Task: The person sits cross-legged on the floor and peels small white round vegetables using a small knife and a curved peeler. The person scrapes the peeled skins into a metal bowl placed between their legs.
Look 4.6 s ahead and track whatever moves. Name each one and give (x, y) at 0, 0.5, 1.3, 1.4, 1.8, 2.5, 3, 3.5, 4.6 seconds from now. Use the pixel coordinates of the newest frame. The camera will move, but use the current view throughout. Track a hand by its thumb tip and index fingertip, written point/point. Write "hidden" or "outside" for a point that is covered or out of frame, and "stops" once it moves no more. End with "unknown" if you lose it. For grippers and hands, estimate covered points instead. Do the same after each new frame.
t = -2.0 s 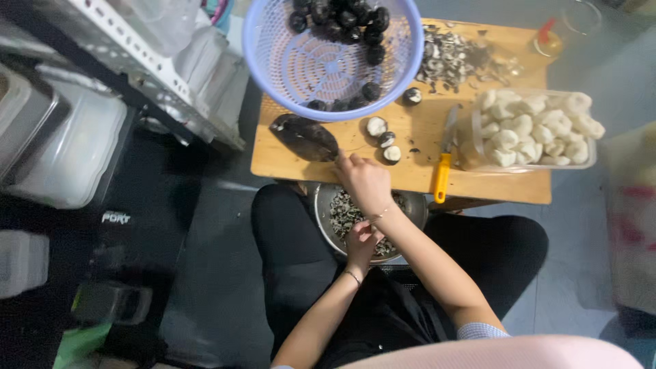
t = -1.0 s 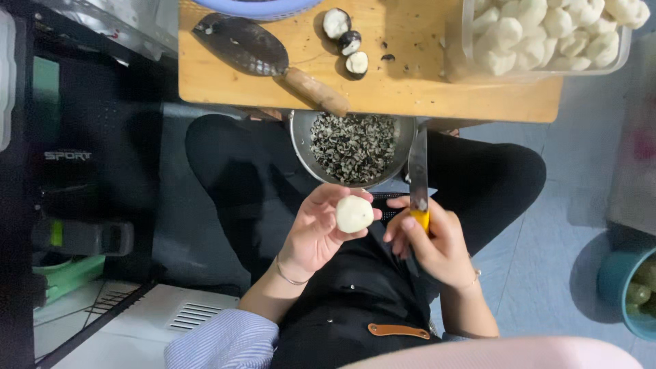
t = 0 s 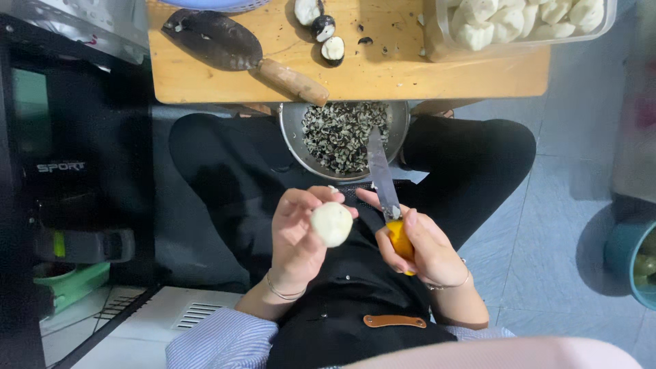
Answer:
small knife with yellow handle: (392, 210) (389, 198) (405, 204) (402, 198) (372, 192) (399, 195) (428, 184) (409, 231) (391, 178)
peeled white water chestnut: (331, 223) (352, 215) (352, 201) (338, 214) (294, 213) (332, 210) (347, 253) (362, 250) (344, 225)
left hand: (320, 243)/(319, 203) (351, 221)/(396, 204) (356, 221)/(354, 130) (334, 233)/(347, 135) (272, 228)/(346, 150) (308, 227)/(337, 153) (328, 264)/(379, 189) (362, 262)/(338, 183) (329, 239)/(337, 195)
right hand: (414, 210)/(363, 195) (426, 204)/(369, 186) (417, 208)/(378, 203) (412, 210)/(383, 212) (381, 193)/(373, 213) (410, 201)/(380, 208) (388, 199)/(387, 187) (369, 238)/(367, 226) (401, 176)/(367, 178)

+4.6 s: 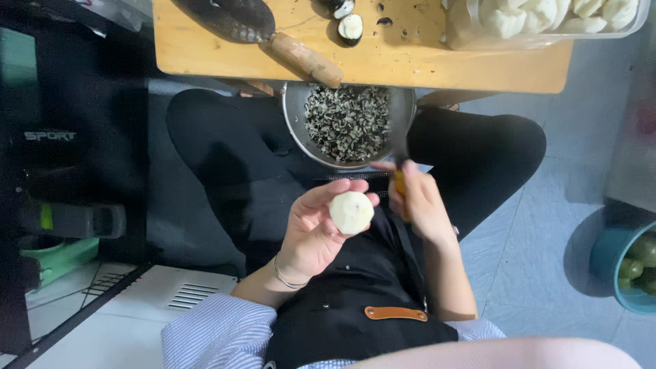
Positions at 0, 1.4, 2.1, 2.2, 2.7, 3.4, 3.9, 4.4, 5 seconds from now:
small knife with yellow handle: (399, 167) (379, 244) (396, 155) (399, 149) (393, 244) (375, 247) (377, 241) (407, 234) (396, 238)
peeled white water chestnut: (352, 212) (367, 225) (359, 214) (358, 214) (366, 212) (364, 227) (360, 226) (361, 214) (361, 224)
left hand: (335, 226)/(346, 181) (360, 251)/(352, 220) (353, 248)/(356, 190) (350, 244)/(357, 189) (363, 241)/(363, 192) (364, 259)/(356, 220) (365, 257)/(353, 214) (349, 239)/(360, 184) (351, 243)/(356, 203)
right hand: (410, 166)/(373, 166) (384, 256)/(388, 220) (379, 160)/(393, 140) (392, 150)/(391, 145) (405, 255)/(402, 189) (379, 253)/(379, 210) (391, 249)/(376, 211) (428, 233)/(368, 234) (413, 234)/(388, 272)

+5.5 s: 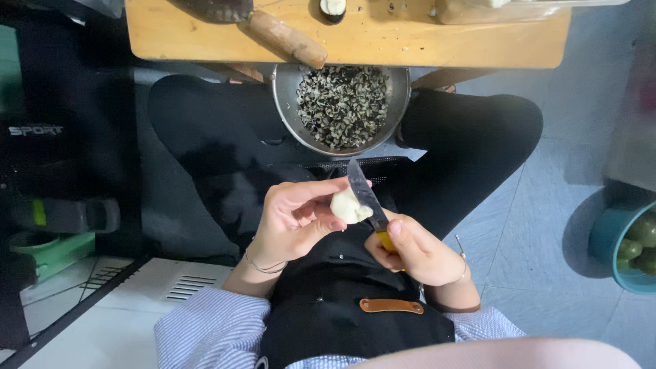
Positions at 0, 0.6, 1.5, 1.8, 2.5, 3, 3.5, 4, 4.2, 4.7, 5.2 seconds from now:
small knife with yellow handle: (377, 220) (396, 187) (370, 228) (364, 225) (405, 200) (381, 217) (374, 215) (397, 212) (380, 219) (388, 193) (390, 171)
peeled white water chestnut: (350, 206) (344, 179) (349, 201) (348, 201) (346, 193) (350, 202) (352, 204) (354, 191) (357, 191) (345, 187) (337, 178)
left hand: (342, 224)/(345, 184) (347, 205)/(340, 159) (351, 228)/(346, 181) (351, 235)/(343, 186) (343, 219)/(343, 168) (355, 225)/(351, 171) (355, 227)/(351, 184) (354, 216)/(351, 173) (358, 219)/(354, 175) (349, 212)/(342, 170) (337, 197)/(334, 160)
right hand: (392, 222)/(372, 251) (417, 203)/(391, 151) (372, 236)/(367, 190) (368, 234)/(366, 191) (421, 204)/(379, 175) (403, 219)/(352, 192) (386, 219)/(367, 245) (412, 217)/(369, 210) (394, 225)/(387, 164) (400, 205)/(394, 154) (401, 180)/(389, 140)

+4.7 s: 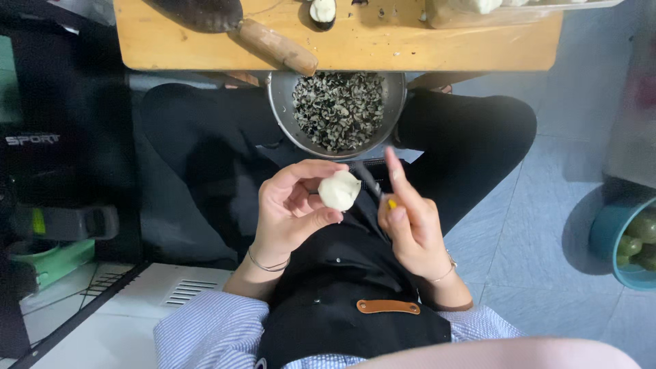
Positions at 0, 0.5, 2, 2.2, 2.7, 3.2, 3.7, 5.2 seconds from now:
small knife with yellow handle: (382, 196) (385, 174) (419, 195) (406, 175) (399, 164) (370, 198) (361, 188) (356, 136)
peeled white water chestnut: (339, 191) (331, 182) (347, 200) (343, 188) (343, 176) (354, 175) (353, 183) hidden
left hand: (344, 216)/(336, 173) (331, 201)/(328, 164) (349, 230)/(344, 177) (321, 186)/(353, 174) (321, 167)/(358, 153) (331, 174)/(364, 149) (351, 199)/(358, 157) outside
right hand: (394, 208)/(388, 157) (396, 182)/(383, 143) (376, 195)/(379, 191) (371, 174)/(381, 175) (382, 176)/(387, 176) (369, 209)/(373, 168) (368, 200)/(364, 174) (350, 140)/(354, 129)

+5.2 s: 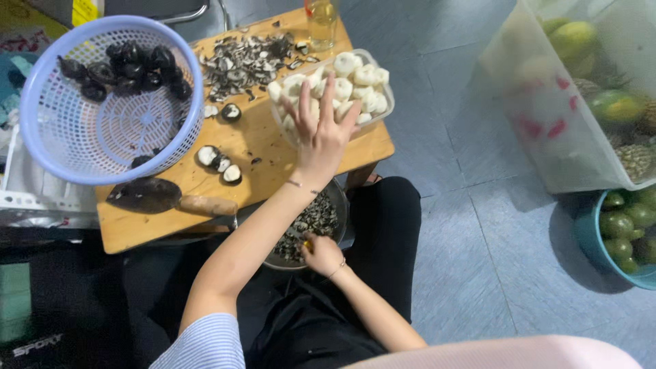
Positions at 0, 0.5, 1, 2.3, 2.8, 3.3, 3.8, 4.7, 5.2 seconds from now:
small knife with yellow handle: (306, 243) (305, 247) (303, 251) (230, 164) (248, 161) (252, 179) (259, 178) (260, 170) (268, 191)
dark-skinned water chestnut with cut white ends: (232, 174) (232, 174) (232, 174) (255, 249) (257, 254) (255, 255) (262, 253) stops
left hand: (357, 122)/(356, 102) (351, 138)/(351, 106) (222, 142)/(214, 130) (264, 251)/(259, 244) (266, 246)/(263, 244) (263, 247)/(260, 246) (267, 249)/(266, 249) stops
right hand: (301, 248)/(304, 239) (301, 252)/(306, 245) (306, 261)/(314, 257) (246, 170)/(229, 153) (254, 168)/(255, 172) (262, 185)/(262, 187) (268, 186)/(273, 190) (268, 180)/(271, 182) (278, 203)/(276, 209)

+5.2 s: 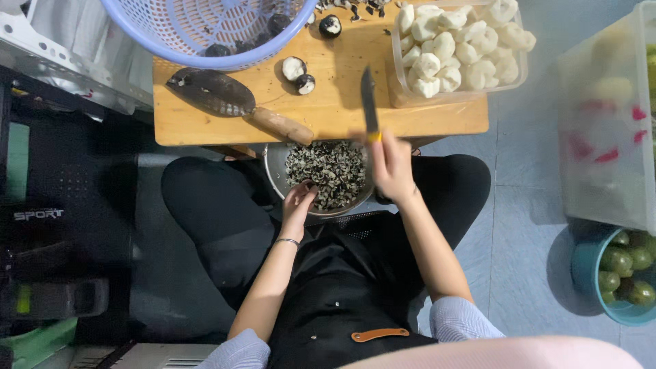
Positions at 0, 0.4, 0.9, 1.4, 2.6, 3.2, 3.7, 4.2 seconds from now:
small knife with yellow handle: (372, 127) (359, 105) (379, 115) (370, 97) stops
curved dark blade with wooden handle: (243, 106) (243, 106) (243, 106) (243, 106) (366, 194) (360, 198) (368, 194) (369, 194)
dark-skinned water chestnut with cut white ends: (306, 188) (303, 187) (305, 188) (306, 188) (315, 209) (329, 215) (335, 204) (335, 200)
left hand: (320, 187)/(312, 183) (315, 184)/(309, 182) (315, 185)/(310, 180) (313, 190)/(307, 178) (323, 219)/(316, 193) (333, 217)/(329, 202) (335, 205)/(335, 194) (329, 185)/(336, 188)
right hand: (376, 143)/(368, 149) (365, 117)/(358, 123) (376, 132)/(385, 116) (285, 140)/(276, 121) (372, 232)/(366, 220) (371, 236)/(366, 226) (376, 231)/(371, 222) (376, 229)/(371, 221)

